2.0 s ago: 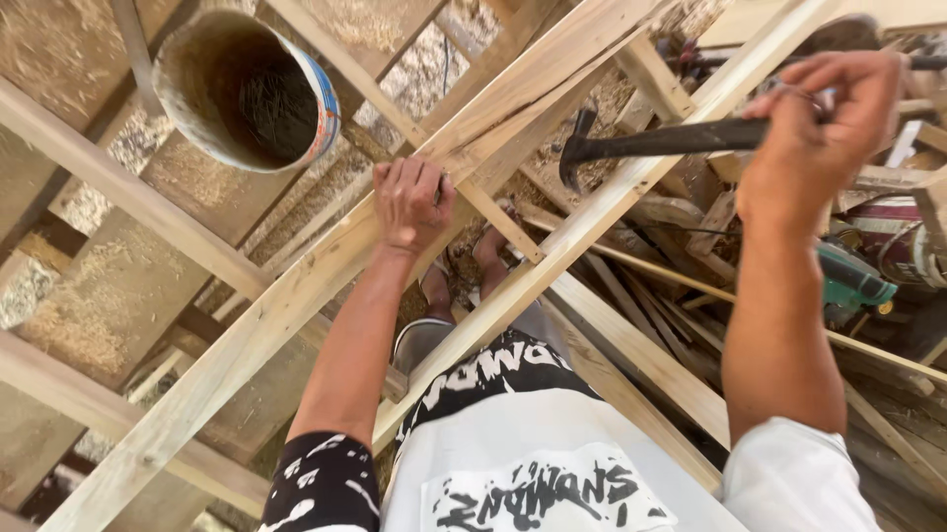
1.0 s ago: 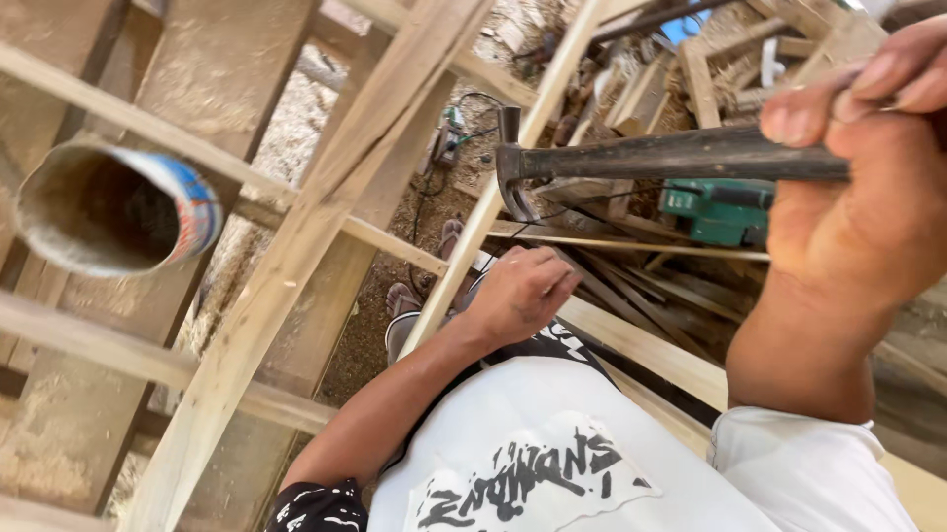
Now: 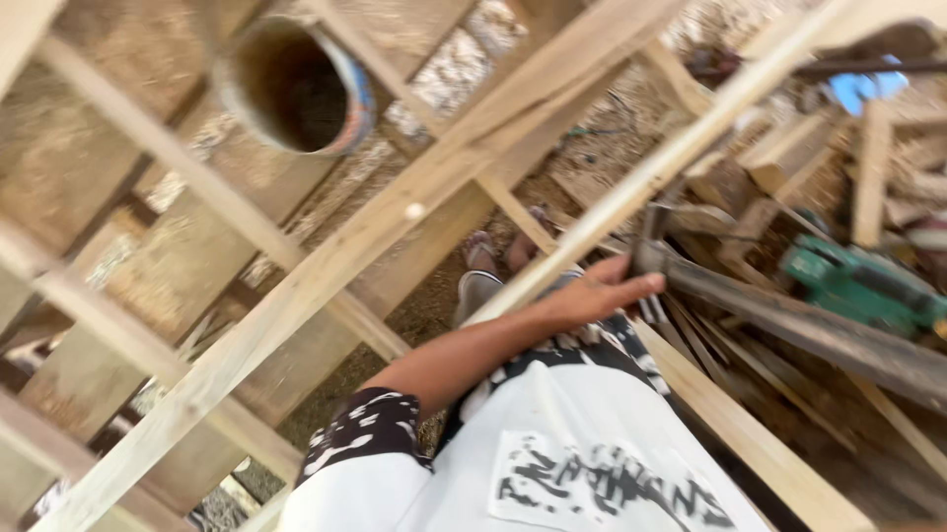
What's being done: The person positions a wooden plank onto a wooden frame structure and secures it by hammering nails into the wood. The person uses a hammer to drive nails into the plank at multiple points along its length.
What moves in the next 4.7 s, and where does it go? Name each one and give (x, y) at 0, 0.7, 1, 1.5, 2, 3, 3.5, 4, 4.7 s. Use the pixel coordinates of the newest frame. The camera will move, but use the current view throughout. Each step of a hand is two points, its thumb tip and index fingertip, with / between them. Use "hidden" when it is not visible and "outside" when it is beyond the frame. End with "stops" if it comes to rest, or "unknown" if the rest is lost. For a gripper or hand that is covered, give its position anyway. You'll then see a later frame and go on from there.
claw hammer with dark handle: (777, 313) (647, 346) (668, 324) (676, 358) (764, 273) (739, 91) (779, 87) (821, 56) outside
left hand: (658, 278)/(663, 276) (618, 289)/(588, 295) (527, 214)/(518, 242) (546, 209)/(536, 226) (542, 213)/(537, 229) (533, 221)/(523, 242) (619, 121)/(583, 126) outside outside
right hand: (909, 345)/(940, 319) (626, 350)/(633, 349) (647, 343)/(656, 350) (656, 357)/(662, 356) (740, 264)/(763, 245) (750, 112)/(739, 88) (797, 97)/(759, 82) (928, 91)/(879, 88) outside

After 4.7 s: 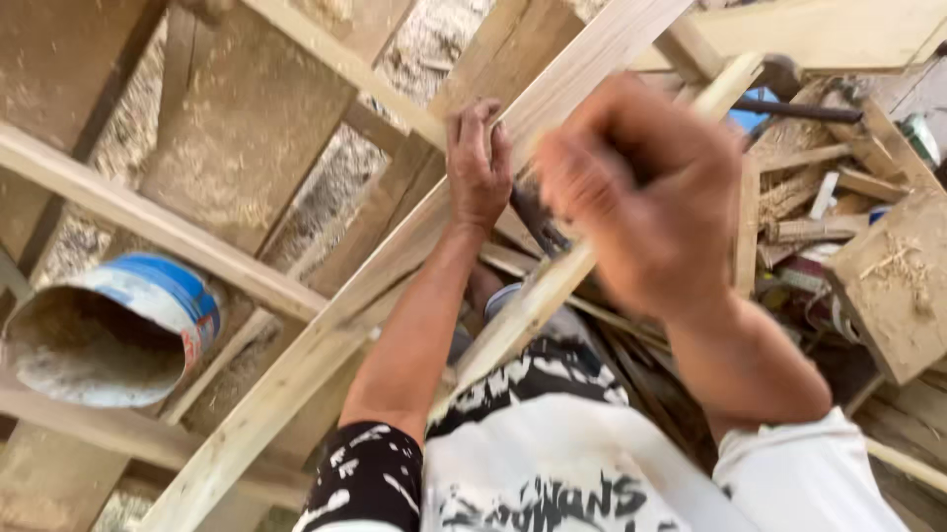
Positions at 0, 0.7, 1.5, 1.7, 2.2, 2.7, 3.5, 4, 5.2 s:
claw hammer with dark handle: (550, 229) (581, 191) (653, 268) (645, 281) (604, 299) (603, 301) (569, 215) (476, 203) (486, 209)
left hand: (496, 130)/(491, 101) (532, 251)/(539, 249) (504, 299)/(514, 294) (506, 296)/(516, 294) (535, 235)/(534, 245) (565, 216)/(562, 221) (458, 320)/(460, 319) (435, 385)/(433, 388) (438, 383)/(435, 388)
right hand: (552, 163)/(565, 210) (664, 80)/(643, 139) (674, 304)/(721, 309) (653, 324)/(699, 339) (579, 365)/(597, 388) (575, 380)/(597, 366) (458, 283)/(475, 258) (399, 214)/(413, 179) (427, 230)/(440, 211)

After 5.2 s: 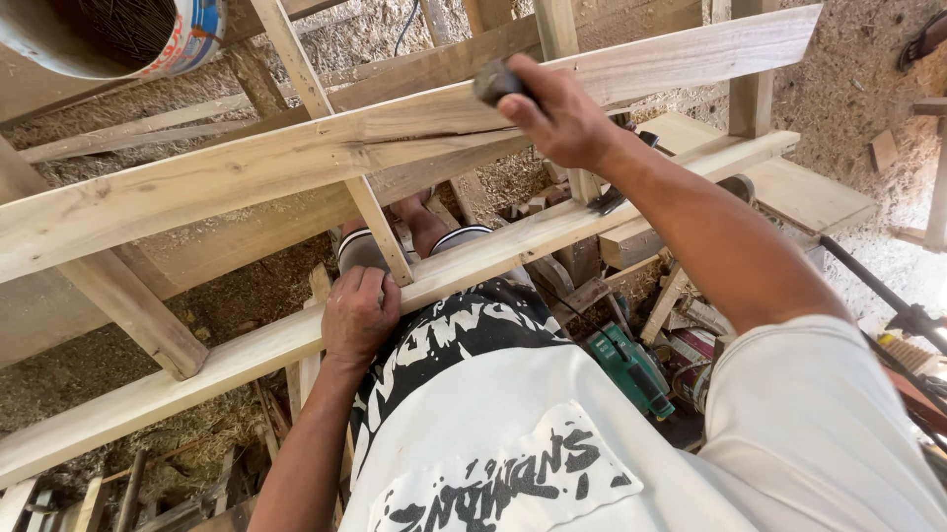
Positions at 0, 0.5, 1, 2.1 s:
claw hammer with dark handle: (562, 130) (738, 146) (656, 207) (630, 229)
right hand: (506, 111)/(509, 109) (792, 121)/(759, 98) (657, 275)/(656, 216) (640, 238)/(653, 260)

